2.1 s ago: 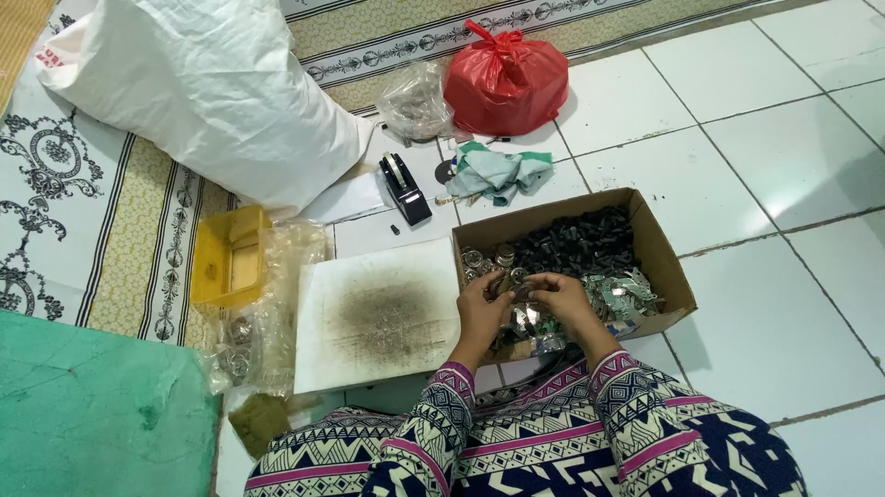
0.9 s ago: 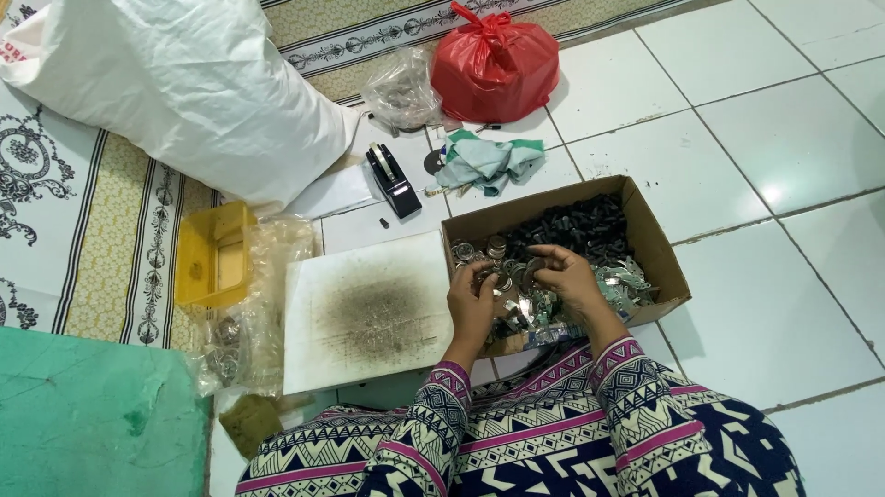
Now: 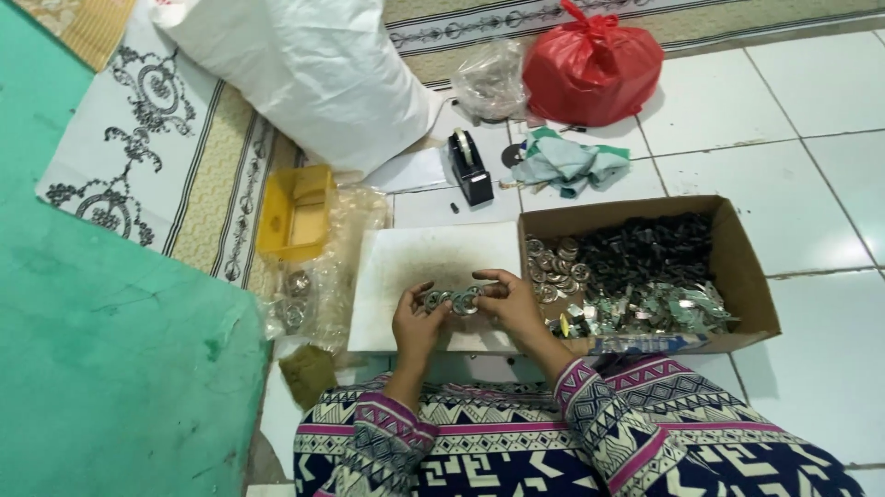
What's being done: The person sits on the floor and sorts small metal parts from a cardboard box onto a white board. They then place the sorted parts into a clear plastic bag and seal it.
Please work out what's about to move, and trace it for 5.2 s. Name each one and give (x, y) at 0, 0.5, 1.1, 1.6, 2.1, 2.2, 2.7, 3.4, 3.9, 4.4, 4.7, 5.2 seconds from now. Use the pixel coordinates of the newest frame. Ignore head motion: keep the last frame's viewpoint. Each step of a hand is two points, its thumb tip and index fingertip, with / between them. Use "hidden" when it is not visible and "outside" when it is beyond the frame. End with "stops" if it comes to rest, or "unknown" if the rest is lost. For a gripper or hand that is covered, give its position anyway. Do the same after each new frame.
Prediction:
bunch of round silver metal parts: hidden hidden hidden hidden hidden hidden (568, 283) (548, 274) (486, 291) (443, 295) stops
left hand: (452, 303)/(430, 284) (417, 289)/(403, 272) (547, 305)/(553, 301) (551, 309)/(547, 306) (566, 317)/(550, 301) (575, 313)/(559, 290) (571, 279)/(565, 275) (554, 271)/(539, 265) (484, 293)/(477, 285) (419, 291)/(414, 283) (412, 280)/(405, 269) (558, 309)/(562, 306)
right hand: (473, 303)/(474, 274) (471, 298)/(463, 268) (561, 300)/(557, 284) (546, 315)/(540, 297) (557, 304)/(555, 296) (560, 298)/(563, 284) (563, 295)/(565, 271) (560, 276)/(566, 262) (498, 294)/(502, 277) (451, 295)/(454, 272) (496, 277)/(497, 260) (565, 314)/(562, 313)

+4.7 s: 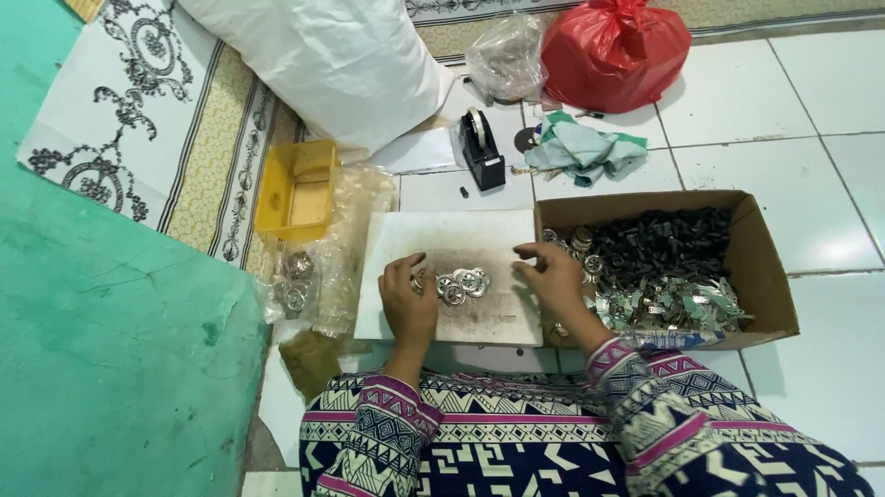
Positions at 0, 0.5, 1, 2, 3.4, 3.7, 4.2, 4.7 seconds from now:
bunch of round silver metal parts: hidden hidden hidden hidden (500, 292) (464, 290) stops
left hand: (429, 269)/(422, 258) (577, 303)/(581, 300) (562, 283)/(560, 287) (561, 279)/(558, 279) (510, 305)/(494, 280) (471, 303)/(451, 280) (428, 280)/(413, 263) (550, 288)/(555, 282)
right hand: (514, 269)/(516, 251) (579, 307)/(574, 306) (574, 312)/(573, 306) (575, 287)/(570, 280) (515, 304)/(510, 286) (477, 300)/(476, 290) (484, 282)/(483, 267) (605, 267)/(603, 255)

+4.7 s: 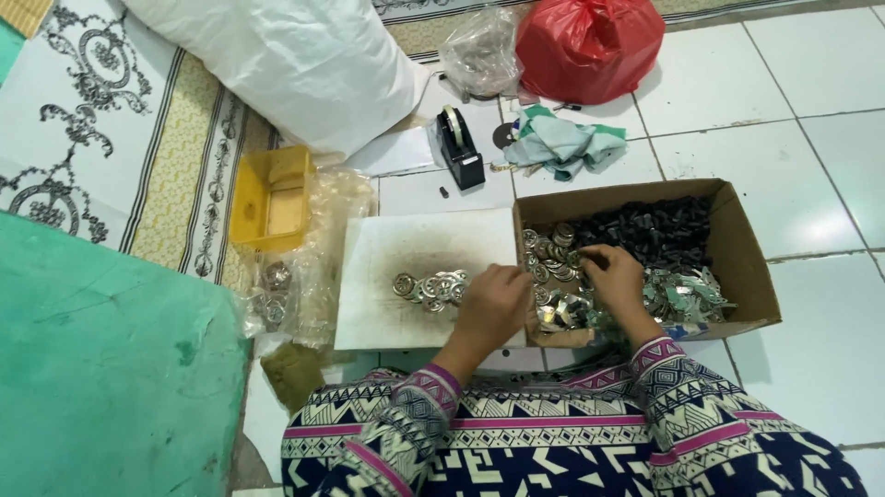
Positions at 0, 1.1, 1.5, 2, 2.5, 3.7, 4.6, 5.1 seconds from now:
bunch of round silver metal parts: hidden hidden hidden (577, 267) (487, 289) (432, 281) stops
left hand: (528, 286)/(532, 280) (565, 273)/(555, 256) (560, 271)/(557, 265) (568, 269)/(564, 264) (500, 301)/(476, 302) (401, 284)/(391, 266) (556, 275)/(556, 269) (556, 270)/(555, 268)
right hand: (585, 261)/(583, 248) (572, 276)/(566, 247) (575, 275)/(567, 254) (580, 264)/(574, 252) (498, 293)/(497, 279) (475, 275)/(473, 259) (561, 284)/(557, 254) (566, 272)/(557, 261)

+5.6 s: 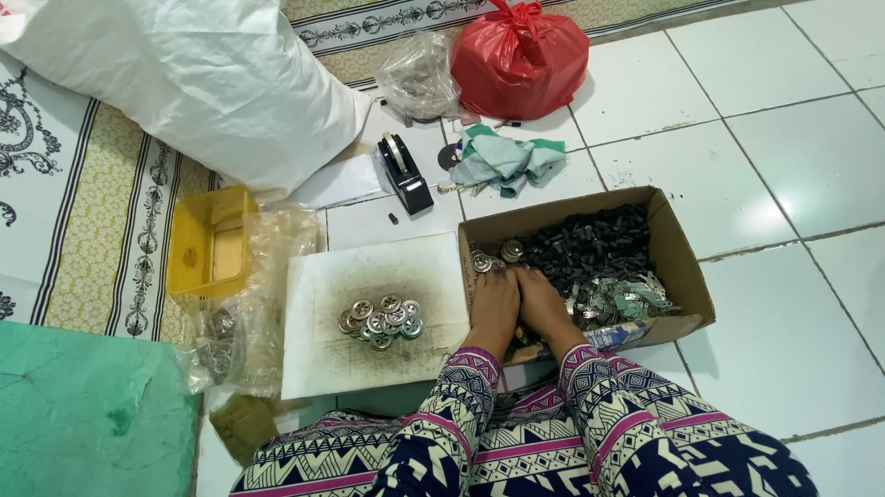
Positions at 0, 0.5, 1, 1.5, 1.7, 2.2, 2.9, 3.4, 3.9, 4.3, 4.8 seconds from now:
bunch of round silver metal parts: hidden hidden (533, 276) (480, 305) (441, 332) (417, 341) (385, 307) stops
left hand: (510, 293)/(507, 281) (510, 291)/(507, 286) (517, 286)/(516, 280) (480, 322)/(474, 306) (433, 368)/(421, 331) (401, 355)/(397, 339) (356, 324)/(348, 312) (337, 322)/(328, 308) (431, 333)/(431, 318) (507, 318)/(509, 314) (511, 309)/(504, 303)
right hand: (511, 290)/(508, 274) (512, 296)/(508, 270) (529, 282)/(535, 256) (483, 315)/(485, 289) (437, 346)/(440, 318) (408, 360)/(417, 333) (384, 318)/(386, 302) (398, 310)/(398, 291) (520, 286)/(518, 271) (513, 318)/(507, 307) (513, 308)/(512, 299)

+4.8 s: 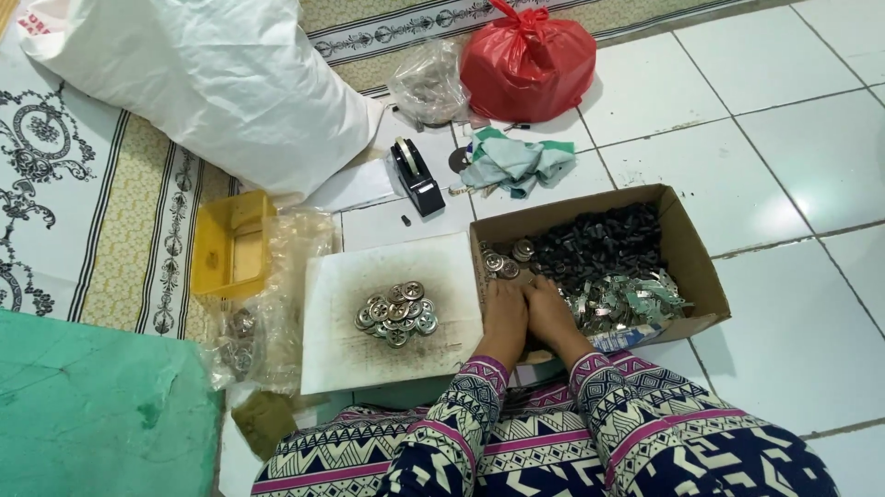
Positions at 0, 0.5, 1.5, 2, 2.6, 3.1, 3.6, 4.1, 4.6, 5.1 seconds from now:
bunch of round silver metal parts: hidden (527, 287) (410, 328) (400, 311) (392, 314) (404, 306) (393, 307) stops
left hand: (520, 307)/(514, 302) (527, 301)/(527, 279) (412, 345)/(392, 327) (374, 320)/(368, 309) (356, 315)/(346, 306) (396, 320)/(381, 302) (429, 317)/(432, 301) (505, 324)/(501, 311) (514, 307)/(509, 307) (519, 306)/(520, 305)
right hand: (522, 306)/(522, 298) (530, 294)/(534, 283) (414, 345)/(422, 318) (398, 318)/(401, 299) (403, 310)/(393, 289) (443, 304)/(436, 289) (535, 281)/(532, 268) (512, 313)/(505, 300) (516, 312)/(519, 311) (531, 305)/(527, 298)

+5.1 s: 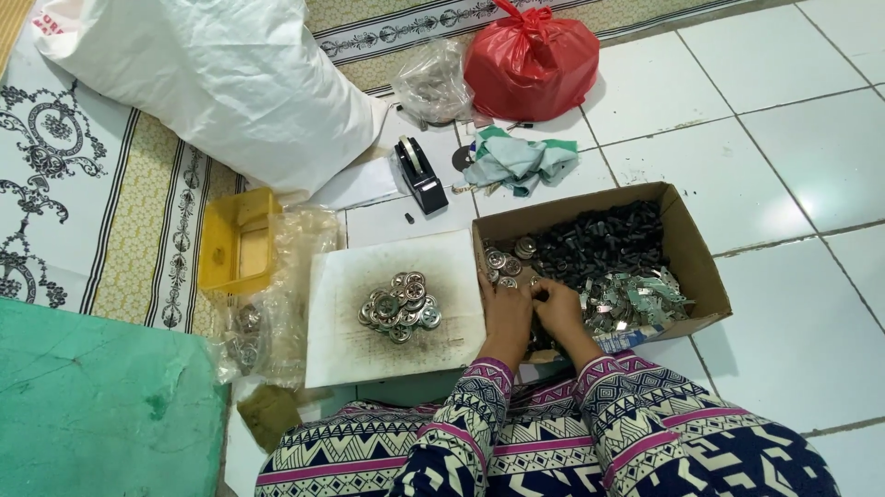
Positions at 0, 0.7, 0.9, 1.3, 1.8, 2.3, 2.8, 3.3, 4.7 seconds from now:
bunch of round silver metal parts: hidden (534, 284) (520, 272) (433, 316) (392, 312) (383, 310) (399, 309) stops
left hand: (521, 302)/(522, 301) (524, 292)/(527, 276) (512, 285)/(503, 267) (417, 334)/(406, 317) (394, 320)/(381, 306) (370, 311)/(360, 296) (391, 315)/(387, 302) (520, 312)/(527, 303) (513, 313)/(516, 304)
right hand: (533, 302)/(529, 295) (532, 288)/(534, 272) (531, 276)/(535, 259) (449, 317)/(444, 287) (405, 315)/(396, 295) (408, 296)/(404, 281) (474, 277)/(469, 263) (546, 290)/(540, 282) (544, 281)/(547, 270)

